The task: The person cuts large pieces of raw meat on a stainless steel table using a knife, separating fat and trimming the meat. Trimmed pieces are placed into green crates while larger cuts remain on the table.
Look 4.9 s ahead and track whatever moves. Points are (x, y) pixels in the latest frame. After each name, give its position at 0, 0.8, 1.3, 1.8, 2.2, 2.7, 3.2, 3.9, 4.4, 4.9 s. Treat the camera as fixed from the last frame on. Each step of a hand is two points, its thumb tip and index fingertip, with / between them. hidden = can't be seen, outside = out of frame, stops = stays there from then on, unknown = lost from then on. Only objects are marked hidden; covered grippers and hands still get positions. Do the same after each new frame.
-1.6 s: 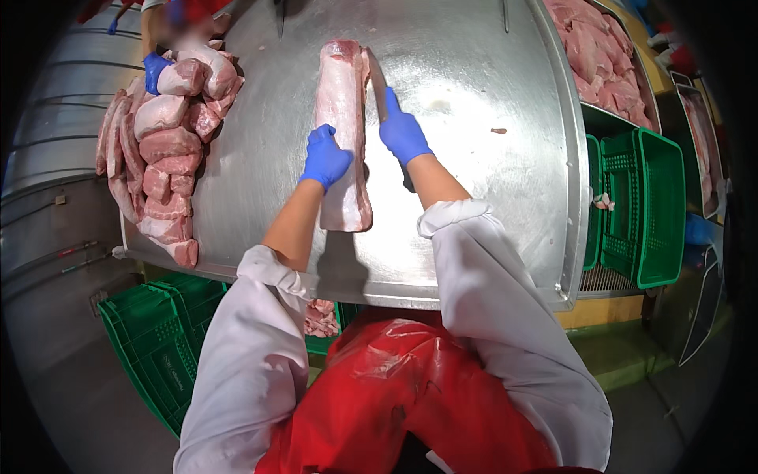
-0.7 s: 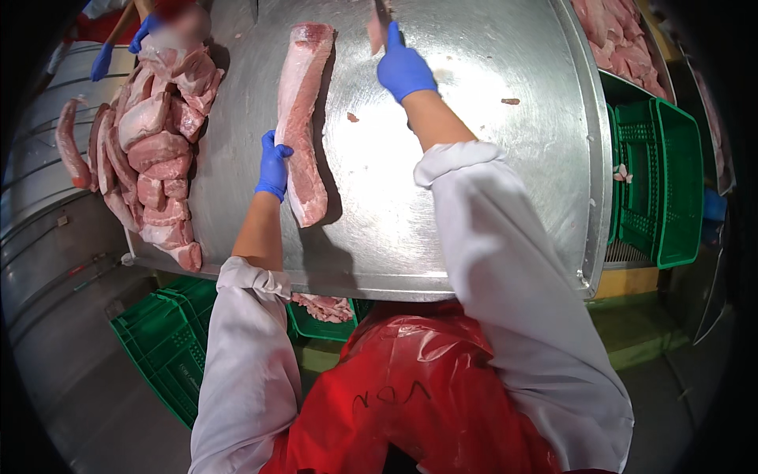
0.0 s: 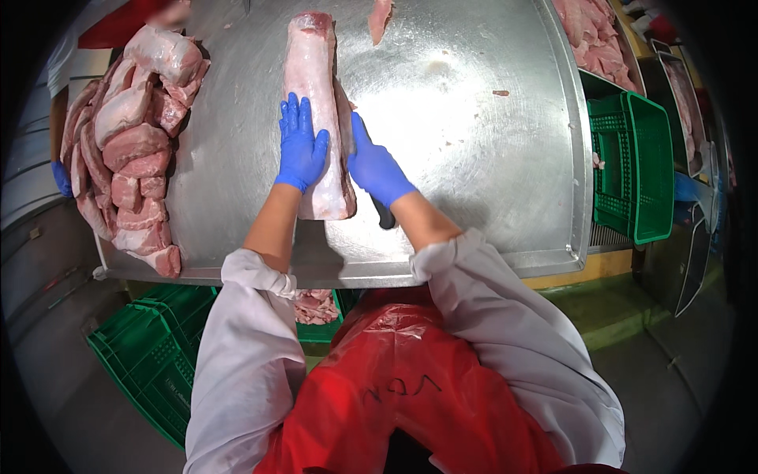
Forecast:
large black-handled knife: (359, 148) (476, 258) (489, 178) (298, 167) (312, 220) (312, 255) (324, 277) (327, 232) (527, 197) (523, 253)
long pork loin: (316, 115) (320, 113) (293, 143) (279, 153) (257, 168) stops
small tapered meat trimming: (380, 19) (380, 19) (380, 19) (380, 19) (380, 19) (380, 19) (380, 19) (380, 19) (385, 15) (367, 74)
ragged red meat strip: hidden hidden hidden (259, 166) (241, 186) (217, 267) (208, 325) (222, 320) hidden hidden
left hand: (327, 133)/(303, 99) (339, 132)/(299, 97) (280, 159)/(272, 158) (258, 168)/(259, 172) (238, 181)/(241, 177) (202, 253)/(205, 252) (179, 344)/(181, 342) (200, 355)/(199, 353) (393, 78)/(379, 45) (357, 86)/(355, 83)
right hand: (353, 152)/(360, 110) (471, 290)/(487, 241) (489, 205)/(495, 152) (310, 183)/(293, 152) (314, 221)/(288, 196) (314, 259)/(278, 238) (339, 278)/(298, 259) (349, 245)/(314, 214) (518, 234)/(537, 183) (512, 280)/(538, 240)

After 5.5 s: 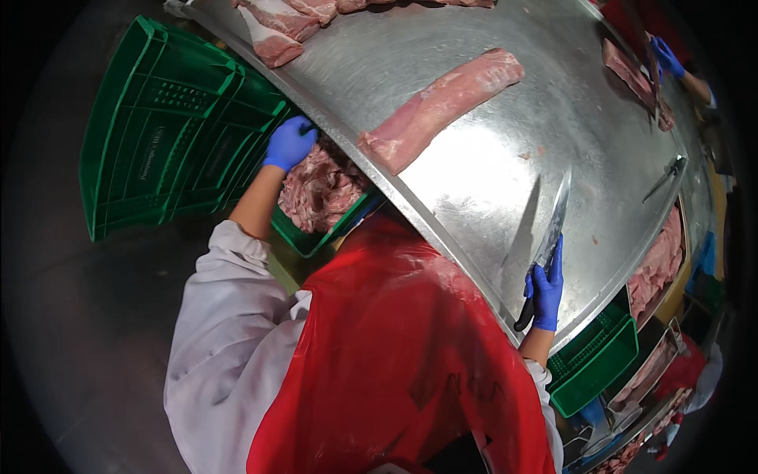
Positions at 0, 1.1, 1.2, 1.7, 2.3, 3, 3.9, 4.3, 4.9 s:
large black-handled knife: (548, 249) (522, 184) (514, 212) (506, 236) (539, 256) (487, 249) (487, 204) (481, 235) (479, 259)
short thin fat trimming: hidden hidden hidden hidden hidden (473, 190) (466, 194) (466, 198) (441, 196)
left hand: (318, 133)/(311, 131) (438, 168)/(436, 138) (427, 156)/(426, 130) (429, 117)/(430, 104) (479, 192)/(473, 189) (472, 183)/(469, 184) (462, 193)/(463, 190) (462, 190)/(461, 188) (446, 174)/(447, 172)
right hand: (534, 268)/(557, 238) (513, 204)/(532, 171) (507, 232)/(526, 197) (501, 242)/(518, 208) (526, 273)/(555, 241) (487, 259)/(498, 220) (482, 214)/(503, 183) (482, 253)/(488, 214) (486, 271)/(476, 231)

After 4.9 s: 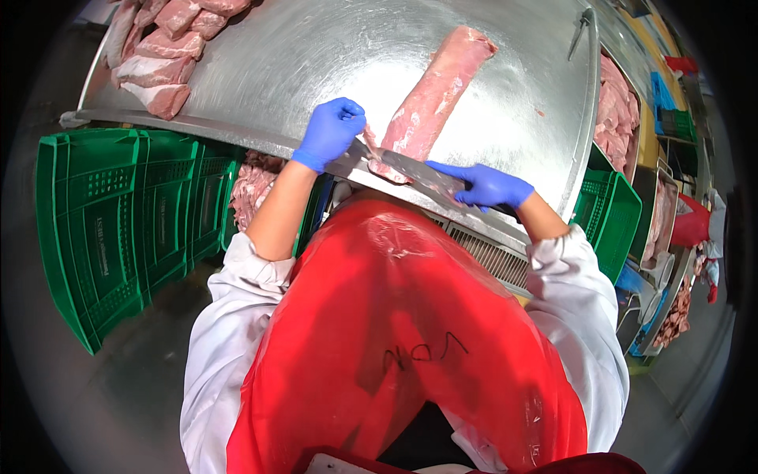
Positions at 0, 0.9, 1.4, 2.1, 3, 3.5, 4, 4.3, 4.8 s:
large black-handled knife: (438, 184) (514, 167) (548, 237) (538, 228) (533, 139) (519, 123) (555, 210) (535, 177) (512, 168)
long pork loin: (431, 103) (439, 95) (490, 112) (517, 118) (517, 118) (517, 118) (478, 102) (462, 106) (448, 96)
left hand: (365, 119)/(365, 117) (444, 104)/(419, 76) (471, 147)/(472, 135) (529, 119)/(522, 110) (513, 99)/(508, 97) (515, 103)/(508, 101) (514, 103)/(503, 82) (499, 113)/(484, 107) (509, 119)/(497, 111)
right hand: (451, 191)/(422, 158) (509, 191)/(525, 156) (536, 244)/(558, 227) (534, 226)/(554, 209) (523, 134)/(546, 121) (509, 142)/(525, 120) (543, 218)/(563, 204) (526, 183)/(548, 167) (507, 175)/(519, 146)

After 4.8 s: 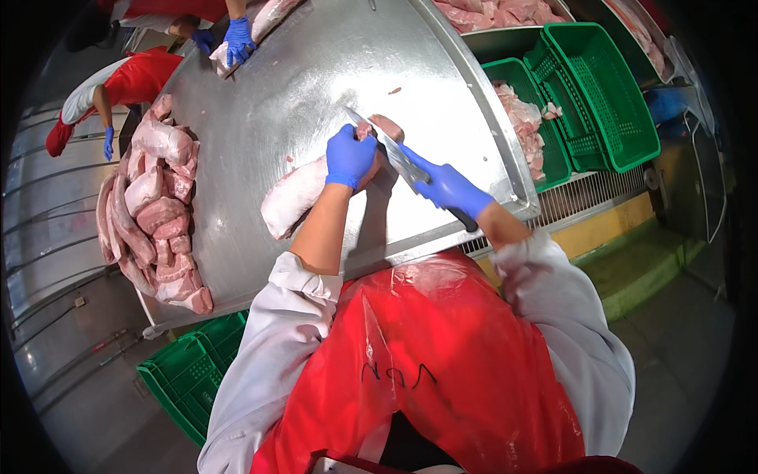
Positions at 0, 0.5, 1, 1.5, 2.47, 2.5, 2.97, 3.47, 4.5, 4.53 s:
large black-handled knife: (411, 169) (377, 152) (365, 182) (356, 176) (316, 224) (315, 214) (299, 216) (290, 239) (427, 218) (423, 222)
long strip of fat and sinew: (364, 130) (359, 112) (339, 109) (341, 135) (292, 174) (291, 175) (272, 212) (240, 270) (416, 174) (417, 172)
left hand: (369, 136)/(358, 140) (358, 116)/(353, 119) (344, 96)/(342, 98) (373, 105)/(366, 107) (324, 118)/(315, 119) (327, 124)/(316, 124) (307, 192)/(293, 186) (251, 301)/(237, 289) (363, 225)/(353, 219) (364, 226)/(358, 223)
right hand: (412, 182)/(398, 145) (382, 163)/(367, 127) (366, 190)/(360, 151) (359, 194)/(359, 160) (316, 233)/(312, 198) (315, 226)/(314, 190) (302, 236)/(300, 199) (282, 244)/(283, 226) (451, 229)/(422, 200) (447, 229)/(415, 205)

